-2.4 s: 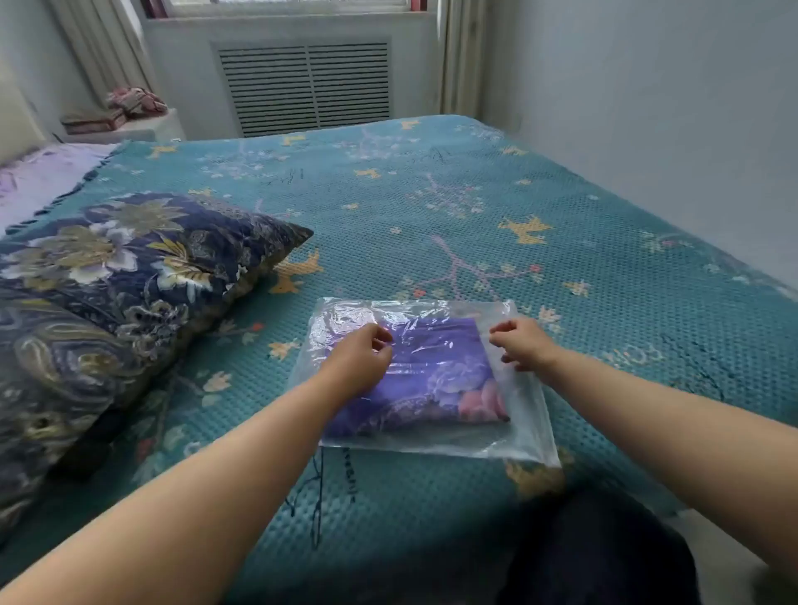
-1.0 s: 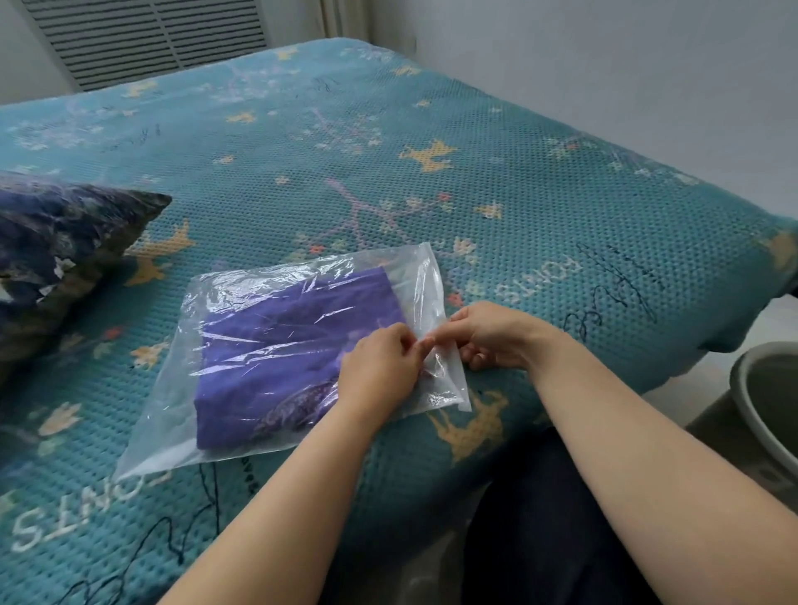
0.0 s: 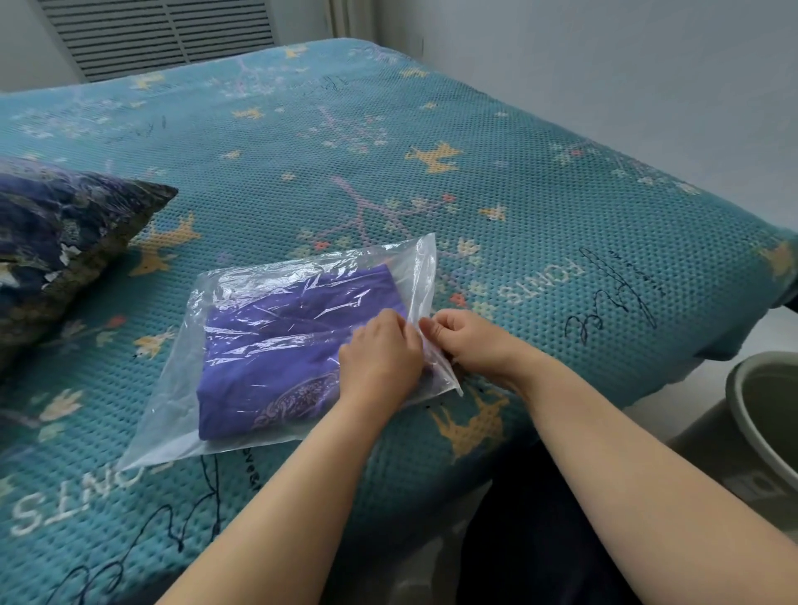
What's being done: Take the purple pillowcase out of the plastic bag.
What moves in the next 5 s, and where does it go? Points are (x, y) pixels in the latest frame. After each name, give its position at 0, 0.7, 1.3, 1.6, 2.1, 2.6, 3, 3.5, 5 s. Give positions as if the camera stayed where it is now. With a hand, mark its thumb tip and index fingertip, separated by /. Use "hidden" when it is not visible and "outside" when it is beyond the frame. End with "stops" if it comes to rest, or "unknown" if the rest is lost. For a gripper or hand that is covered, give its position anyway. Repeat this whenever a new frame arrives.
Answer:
clear plastic bag: (305, 349) (290, 347) (288, 351) (295, 348) (285, 351) (289, 350) (310, 345) (340, 329) (409, 344)
purple floral pillowcase: (299, 352) (287, 348) (285, 355) (292, 353) (283, 355) (289, 355) (307, 352) (297, 346) (283, 348)
left hand: (404, 320)/(401, 333) (417, 306)/(411, 323) (421, 313)/(410, 342) (408, 298)/(408, 322) (407, 337)/(400, 354) (391, 306)/(383, 330) (410, 311)/(397, 342) (365, 277)/(374, 302) (201, 301)/(212, 291)
right hand: (415, 315)/(430, 341) (416, 302)/(408, 325) (403, 321)/(394, 334) (404, 303)/(400, 325) (405, 347)/(394, 354) (439, 335)/(454, 335) (422, 305)/(439, 296) (513, 264)/(512, 263) (442, 305)/(470, 278)

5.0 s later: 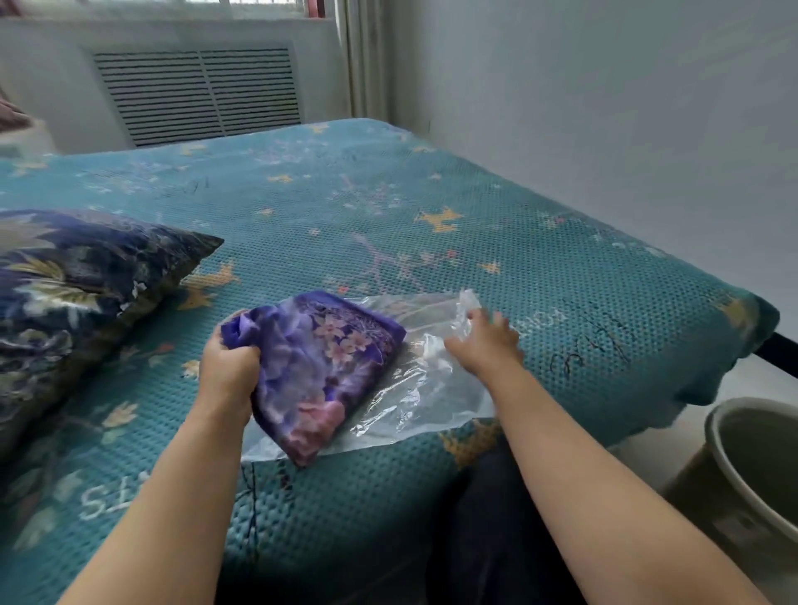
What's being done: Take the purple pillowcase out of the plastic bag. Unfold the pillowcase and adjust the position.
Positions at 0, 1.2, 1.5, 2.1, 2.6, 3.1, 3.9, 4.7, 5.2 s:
clear plastic bag: (418, 374) (533, 285) stops
purple floral pillowcase: (318, 368) (353, 338) (330, 334) (287, 398) (304, 379) (233, 320) (257, 381) (182, 370) (168, 339)
left hand: (256, 328)/(266, 320) (362, 292)/(391, 305) (333, 317)/(327, 311) (295, 350)/(285, 335) (188, 352)/(214, 328) outside (138, 421)/(112, 446) outside outside
right hand: (446, 340)/(470, 319) (375, 300)/(371, 316) (356, 295)/(355, 301) (260, 309)/(280, 341) (354, 279)/(370, 307) (484, 142)/(484, 178) (311, 390)/(334, 372) (361, 243)/(377, 230) (344, 221)/(296, 203)

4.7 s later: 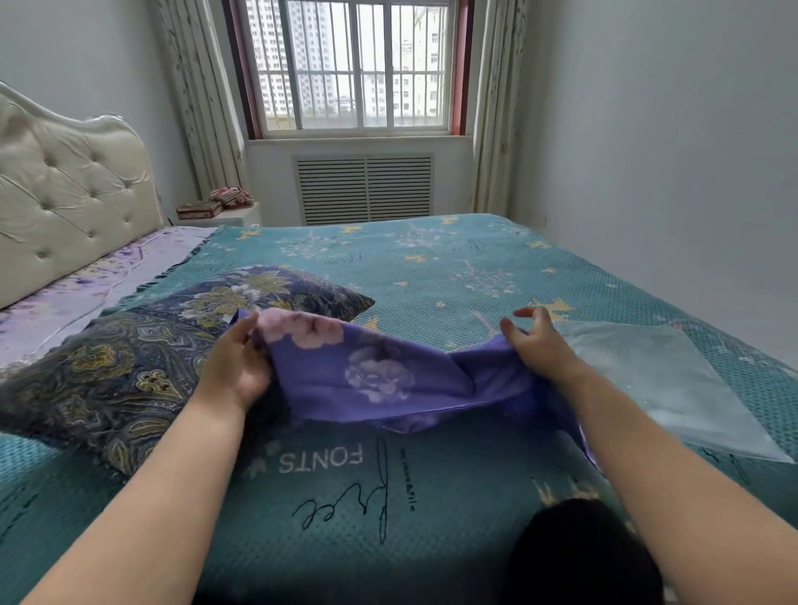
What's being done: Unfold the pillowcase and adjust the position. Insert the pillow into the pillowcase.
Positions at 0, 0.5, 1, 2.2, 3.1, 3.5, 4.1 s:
purple floral pillowcase: (405, 374) (421, 353) (406, 277) (367, 426) (343, 477) stops
dark patterned pillow: (168, 355) (168, 355) (168, 355) (175, 350) (175, 330) (173, 332) (261, 280)
left hand: (278, 301)/(293, 315) (231, 269)/(231, 249) (272, 214)/(272, 214) (251, 382)/(210, 334) (147, 346)/(152, 331) (142, 346)/(151, 332) (235, 270)/(245, 244)
right hand: (499, 321)/(510, 313) (507, 309)/(482, 296) (530, 191)/(532, 156) (357, 414)/(363, 390) (280, 364)/(289, 360) (268, 373)/(277, 349) (329, 317)/(347, 249)

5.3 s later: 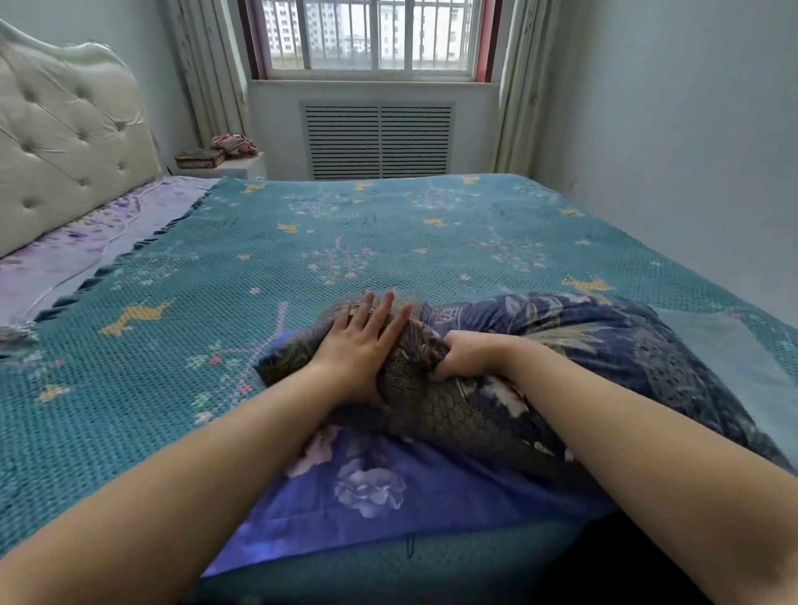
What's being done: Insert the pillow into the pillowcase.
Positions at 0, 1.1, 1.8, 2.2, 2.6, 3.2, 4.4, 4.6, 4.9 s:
purple floral pillowcase: (380, 480) (380, 480) (380, 480) (380, 480) (291, 496) (294, 434) (233, 428) (208, 443) (237, 452)
dark patterned pillow: (536, 380) (509, 381) (505, 385) (503, 387) (519, 399) (525, 399) (567, 418) (555, 446) (557, 447)
left hand: (390, 406)/(403, 299) (399, 408)/(410, 311) (398, 420)/(377, 365) (403, 412)/(386, 361) (285, 411)/(243, 380) (94, 367)/(96, 352) (347, 376)/(354, 385) (304, 391)/(314, 384) (295, 404)/(296, 420)
right hand: (431, 377)/(435, 370) (401, 401)/(414, 378) (390, 419)/(377, 328) (385, 408)/(392, 381) (423, 361)/(426, 355) (429, 330)/(437, 313) (439, 332)/(445, 325) (416, 394)/(421, 381) (425, 398)/(432, 388)

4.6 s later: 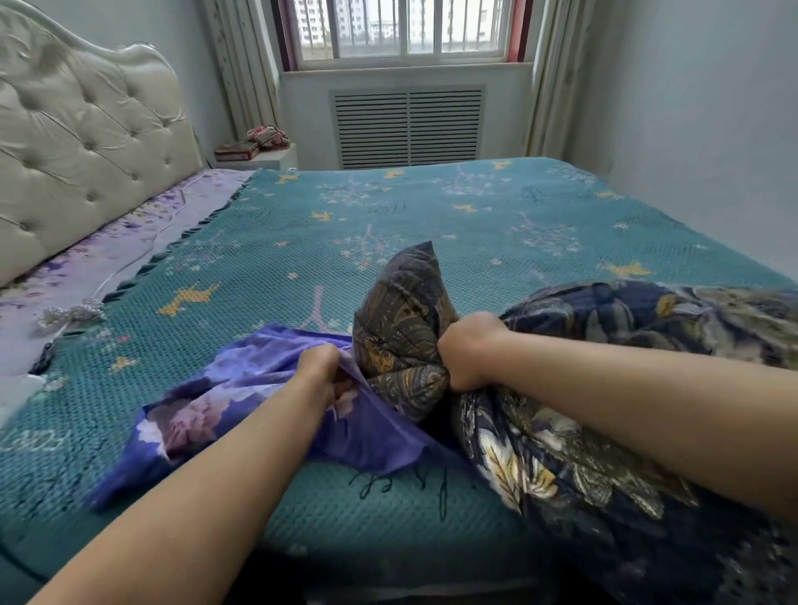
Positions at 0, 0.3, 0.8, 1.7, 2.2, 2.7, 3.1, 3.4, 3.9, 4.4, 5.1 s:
purple floral pillowcase: (262, 405) (285, 416) (316, 404) (370, 343) (369, 347) (353, 351) (358, 320) (377, 330) (382, 329) (390, 308) (449, 314)
dark patterned pillow: (586, 418) (588, 419) (597, 405) (602, 373) (598, 376) (596, 375) (595, 360) (603, 361) (614, 377) (613, 376) (446, 236)
left hand: (344, 364)/(353, 357) (335, 375)/(336, 390) (320, 301)/(323, 308) (435, 318)/(419, 301) (389, 307)/(407, 317) (383, 382)/(374, 385) (378, 336)/(376, 329) (464, 309)/(463, 333) (418, 419)/(405, 342) (412, 342)/(412, 326) (342, 277)/(376, 277)
right hand: (449, 367)/(454, 356) (458, 370)/(464, 362) (437, 379)/(423, 339) (435, 349)/(450, 293) (437, 352)/(435, 325) (447, 332)/(447, 331) (461, 295)/(470, 302) (452, 294)/(464, 313) (451, 330)/(446, 319) (485, 371)/(492, 383) (492, 190)/(504, 176)

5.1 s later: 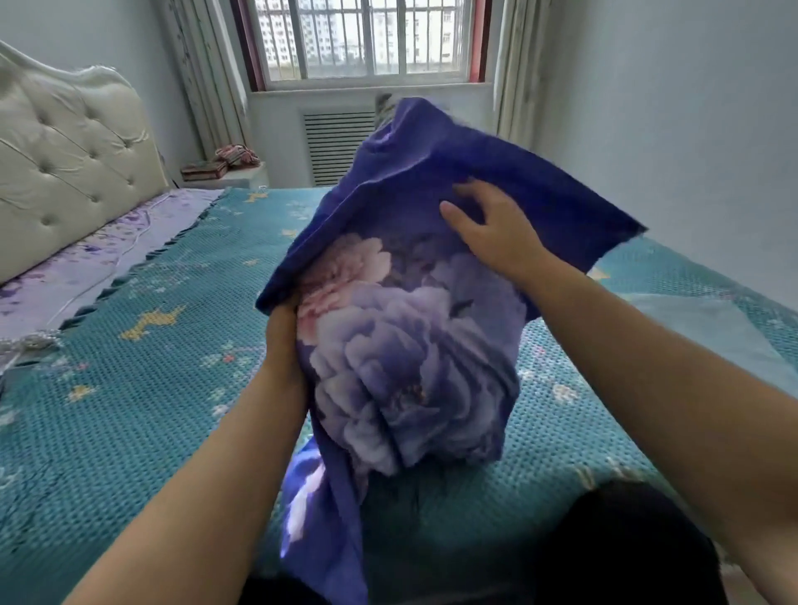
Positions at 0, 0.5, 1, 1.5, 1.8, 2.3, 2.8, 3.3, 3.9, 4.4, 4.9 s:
purple floral pillowcase: (411, 324) (381, 390) (375, 397) (406, 425) (395, 436) (393, 430) (394, 412) (394, 408) (396, 404) (394, 409) (397, 413)
dark patterned pillow: (405, 250) (371, 305) (368, 315) (373, 318) (373, 307) (373, 307) (373, 307) (371, 299) (373, 295) (374, 301) (379, 306)
left hand: (303, 293)/(336, 292) (295, 374)/(310, 389) (270, 395)/(314, 412) (305, 445)/(305, 425) (313, 434)/(282, 389) (321, 386)/(303, 383) (326, 370)/(316, 375) (358, 352)/(344, 372) (328, 393)/(303, 396) (272, 382)/(267, 388) (310, 392)/(318, 395)
right hand: (442, 207)/(455, 193) (460, 312)/(442, 346) (479, 367)/(453, 390) (493, 392)/(523, 392) (459, 388)/(460, 358) (446, 377)/(454, 365) (443, 314)/(450, 315) (425, 325)/(422, 318) (453, 362)/(471, 358) (464, 343)/(467, 341) (453, 358)/(483, 365)

